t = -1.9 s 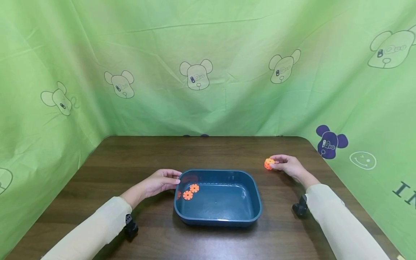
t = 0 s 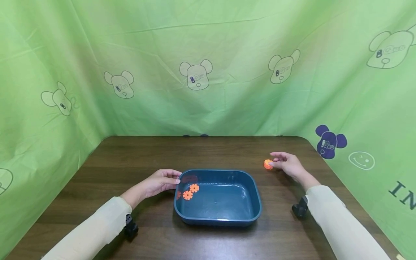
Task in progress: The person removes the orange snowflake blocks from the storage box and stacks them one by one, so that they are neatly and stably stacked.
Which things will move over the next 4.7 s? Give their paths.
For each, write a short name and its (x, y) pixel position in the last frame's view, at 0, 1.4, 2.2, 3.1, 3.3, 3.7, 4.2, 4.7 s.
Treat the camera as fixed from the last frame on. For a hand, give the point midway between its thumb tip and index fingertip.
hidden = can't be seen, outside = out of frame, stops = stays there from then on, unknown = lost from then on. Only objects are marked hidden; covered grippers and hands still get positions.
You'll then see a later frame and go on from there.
orange snowflake block: (194, 188) (194, 188) (194, 188) (194, 188) (195, 189) (198, 194) (201, 196) (201, 197)
right hand: (281, 159) (233, 164) (211, 181) (207, 190) (206, 191) (207, 193) (209, 197) (209, 198)

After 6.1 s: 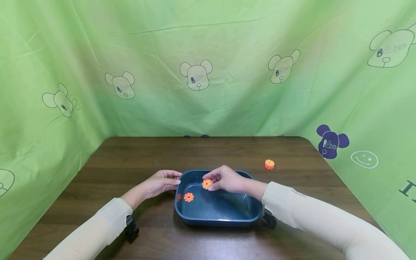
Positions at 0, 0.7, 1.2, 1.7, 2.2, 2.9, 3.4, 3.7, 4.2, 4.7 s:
orange snowflake block: (207, 184) (223, 168) (243, 157) (258, 152) (268, 154) (271, 159) (270, 161) stops
right hand: (217, 184) (234, 168) (254, 158) (269, 154) (279, 155) (282, 159) (281, 161) stops

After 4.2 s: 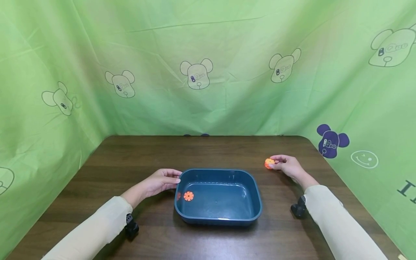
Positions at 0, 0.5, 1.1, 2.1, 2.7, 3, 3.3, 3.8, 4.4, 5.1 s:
right hand: (280, 162) (280, 162) (281, 155) (241, 156) (220, 168) (212, 176) (205, 183) (201, 190) (199, 193) (197, 199)

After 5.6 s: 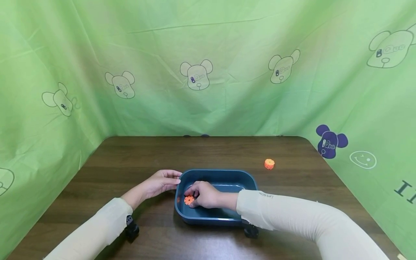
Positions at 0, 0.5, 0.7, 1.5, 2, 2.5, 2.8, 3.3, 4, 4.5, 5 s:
orange snowflake block: (189, 200) (189, 201) (191, 199) (194, 195) (200, 187) (209, 177) (215, 170) (230, 161) (253, 153) (265, 152) (270, 156)
right hand: (197, 201) (198, 202) (199, 200) (203, 194) (209, 185) (219, 177) (226, 170) (241, 161) (263, 154) (276, 152) (281, 156)

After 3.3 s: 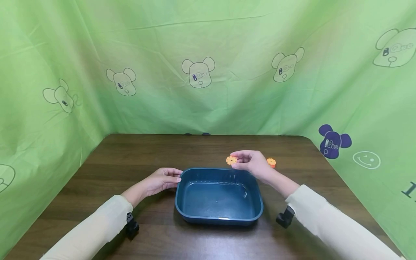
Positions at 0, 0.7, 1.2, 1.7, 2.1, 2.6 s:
orange snowflake block: (231, 160) (255, 152) (267, 151) (272, 155) (272, 158) (271, 161)
right hand: (242, 161) (265, 153) (278, 151) (283, 156) (283, 158) (282, 160)

